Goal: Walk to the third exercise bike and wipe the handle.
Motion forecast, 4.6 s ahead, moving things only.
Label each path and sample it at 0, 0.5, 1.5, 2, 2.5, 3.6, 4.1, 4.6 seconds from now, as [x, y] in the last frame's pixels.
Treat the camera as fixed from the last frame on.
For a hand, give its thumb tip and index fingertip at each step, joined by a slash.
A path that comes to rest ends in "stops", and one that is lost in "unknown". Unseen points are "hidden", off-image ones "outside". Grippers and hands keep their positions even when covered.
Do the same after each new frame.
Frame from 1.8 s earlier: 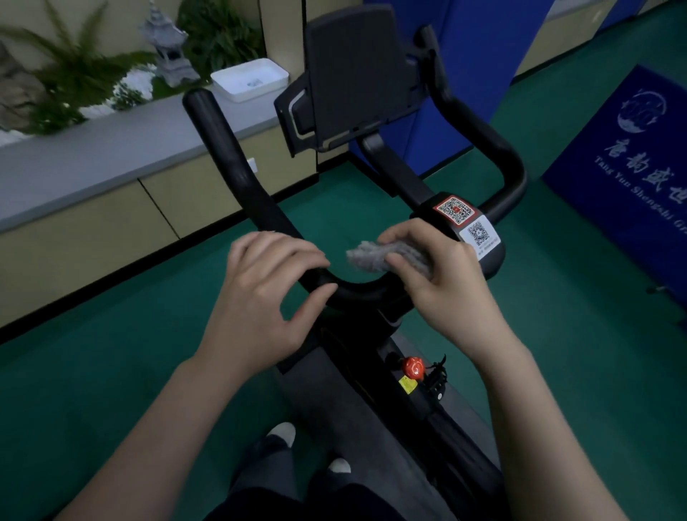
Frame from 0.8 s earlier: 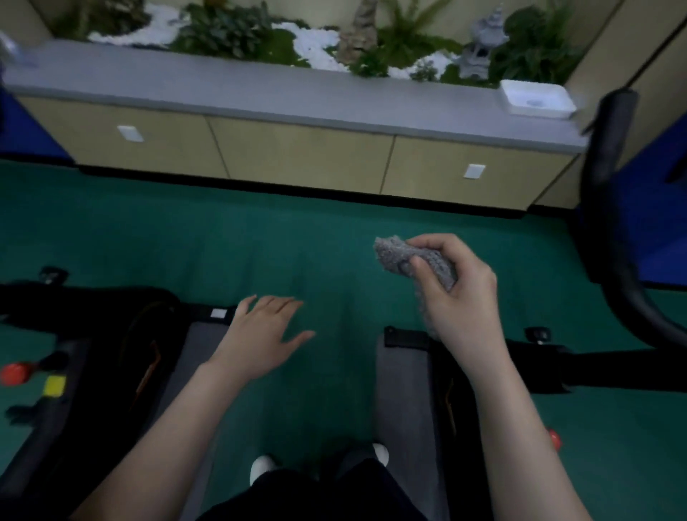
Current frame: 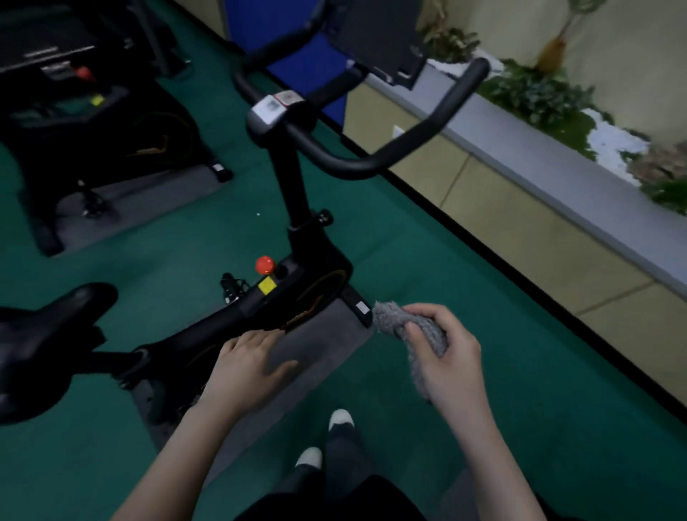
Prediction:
gray cleaning cloth: [413, 331] [388, 265] [318, 116] [291, 121] [303, 121] [283, 130] [267, 178] [277, 166]
left hand: [298, 356]/[285, 321] [294, 301]/[273, 284] [261, 183]/[255, 170] [261, 121]/[262, 102] [280, 124]/[283, 102] [267, 120]/[282, 103] stops
right hand: [408, 324]/[401, 316] [384, 263]/[377, 255] [316, 114]/[311, 101] [296, 132]/[292, 120] [302, 121]/[295, 114] [280, 134]/[283, 124] [277, 170]/[278, 159] [271, 149]/[296, 159]

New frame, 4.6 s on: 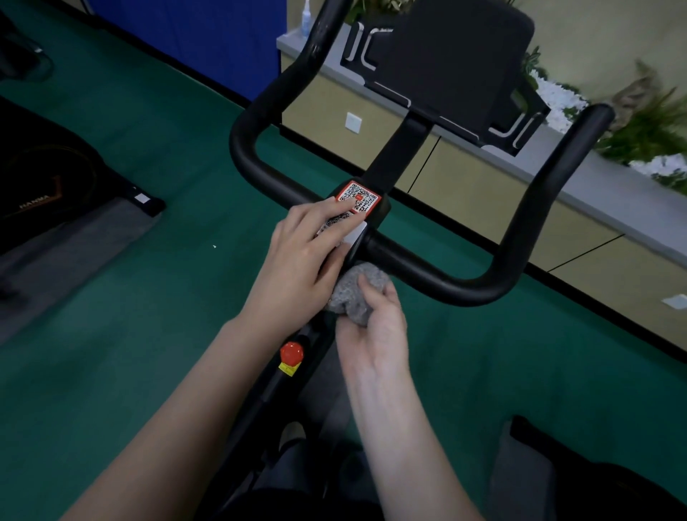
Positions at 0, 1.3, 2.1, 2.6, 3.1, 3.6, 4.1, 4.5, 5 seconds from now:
gray cleaning cloth: [355, 292] [402, 320] [465, 329] [444, 298] [409, 270] [413, 247] [411, 230] [444, 255] [450, 266]
left hand: [341, 244]/[360, 210] [385, 261]/[387, 225] [382, 261]/[382, 232] [382, 272]/[381, 226] [370, 274]/[370, 220] [371, 270]/[369, 219] [375, 265]/[369, 219] [382, 268]/[369, 219] [427, 276]/[404, 247]
right hand: [349, 278]/[368, 268] [406, 306]/[407, 297] [465, 320]/[488, 312] [444, 309]/[445, 284] [416, 278]/[399, 253] [412, 252]/[390, 239] [394, 231]/[387, 225] [419, 255]/[410, 254] [456, 275]/[431, 259]

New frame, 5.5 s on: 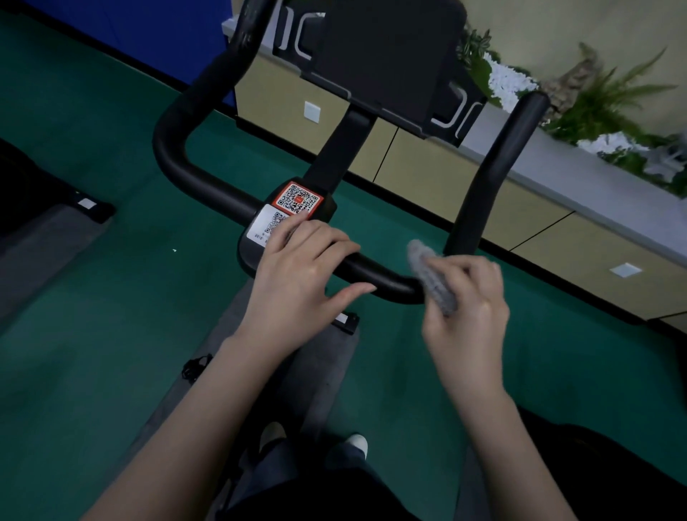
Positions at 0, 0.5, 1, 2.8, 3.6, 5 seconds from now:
gray cleaning cloth: [430, 276] [453, 282] [450, 296] [363, 325] [408, 250] [484, 265]
left hand: [374, 277]/[351, 247] [373, 276]/[352, 245] [375, 276]/[353, 246] [375, 275]/[352, 245] [375, 277]/[351, 249] [442, 289]/[424, 258]
right hand: [438, 292]/[430, 262] [434, 271]/[448, 266] [450, 288]/[452, 281] [380, 314]/[386, 309] [383, 260]/[383, 263] [486, 261]/[495, 251]

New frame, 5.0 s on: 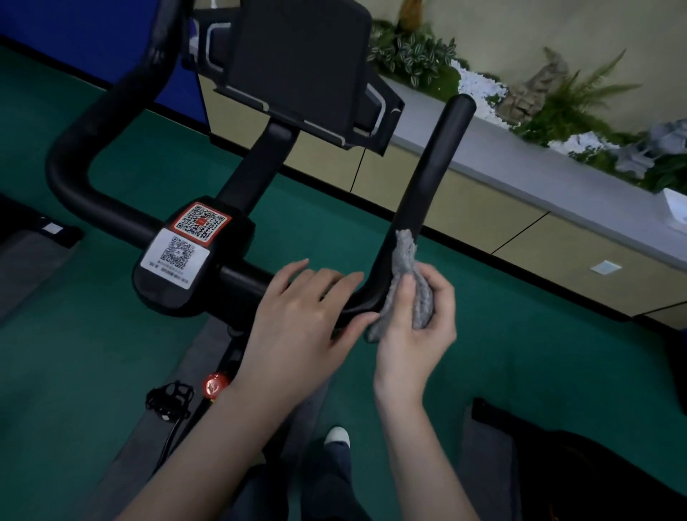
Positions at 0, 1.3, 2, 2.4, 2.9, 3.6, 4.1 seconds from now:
gray cleaning cloth: [407, 281] [390, 291] [405, 207] [378, 230] [376, 218] [422, 213] [436, 225]
left hand: [366, 309]/[349, 276] [380, 300]/[361, 275] [397, 286]/[376, 267] [395, 290]/[370, 273] [400, 280]/[371, 279] [409, 250]/[392, 229] [405, 255]/[393, 230]
right hand: [411, 277]/[415, 266] [395, 269]/[390, 256] [398, 213]/[387, 209] [365, 251]/[362, 256] [371, 233]/[370, 236] [418, 219]/[413, 209] [434, 226]/[440, 216]

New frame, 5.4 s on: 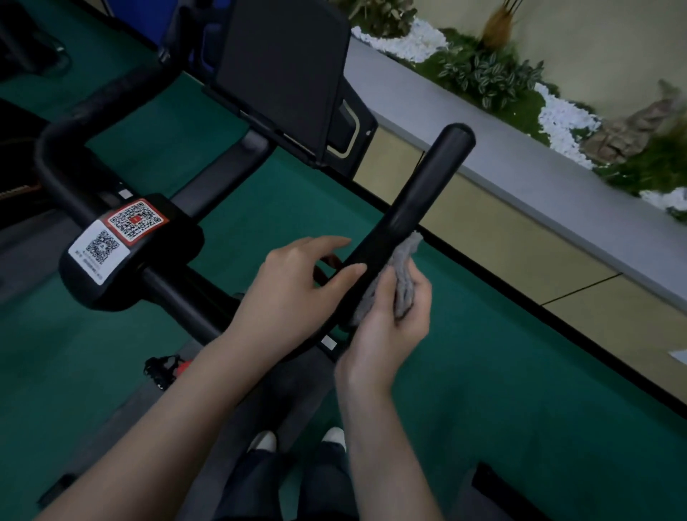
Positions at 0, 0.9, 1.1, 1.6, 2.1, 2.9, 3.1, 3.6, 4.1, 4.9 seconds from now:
gray cleaning cloth: [395, 276] [401, 205] [385, 221] [366, 218] [385, 191] [404, 174] [416, 169] [431, 209] [435, 218] [457, 187]
left hand: [365, 264]/[354, 235] [365, 261]/[365, 242] [366, 261]/[365, 242] [366, 261]/[361, 241] [365, 261]/[362, 244] [394, 234]/[394, 210] [394, 232]/[395, 209] [390, 233]/[390, 207] [389, 235]/[392, 211] [389, 236]/[396, 208]
right hand: [390, 272]/[395, 260] [401, 210]/[399, 189] [380, 217]/[374, 209] [360, 221]/[354, 233] [373, 213]/[369, 216] [399, 174]/[388, 187] [412, 164]/[397, 160] [409, 215]/[434, 189] [437, 212]/[463, 189] [453, 186]/[482, 164]

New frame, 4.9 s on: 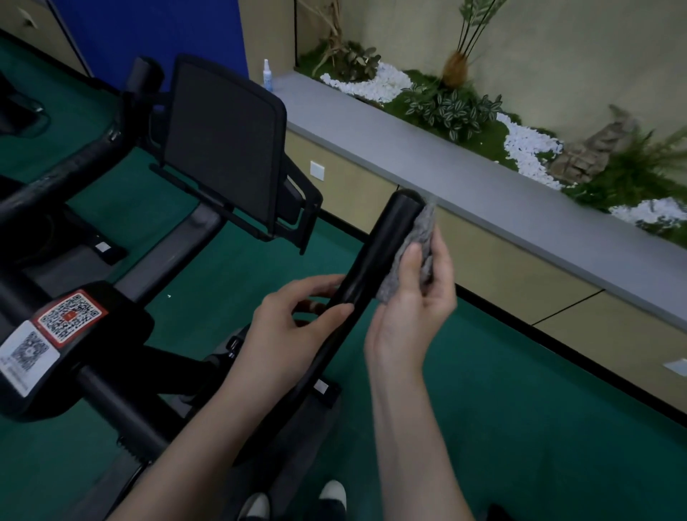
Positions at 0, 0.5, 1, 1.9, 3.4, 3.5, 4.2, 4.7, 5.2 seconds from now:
gray cleaning cloth: [413, 249] [392, 264] [394, 198] [462, 308] outside outside outside outside [621, 196]
left hand: [348, 305]/[352, 277] [351, 304]/[354, 279] [351, 301]/[351, 277] [347, 312]/[344, 272] outside/[577, 465] [592, 500]/[572, 445] [553, 335]/[533, 309] [534, 277]/[509, 260] [513, 233]/[485, 220]
right hand: [409, 248]/[434, 226] [395, 248]/[387, 226] [396, 188]/[374, 185] [470, 287]/[471, 269] outside outside outside outside [618, 187]/[617, 183]

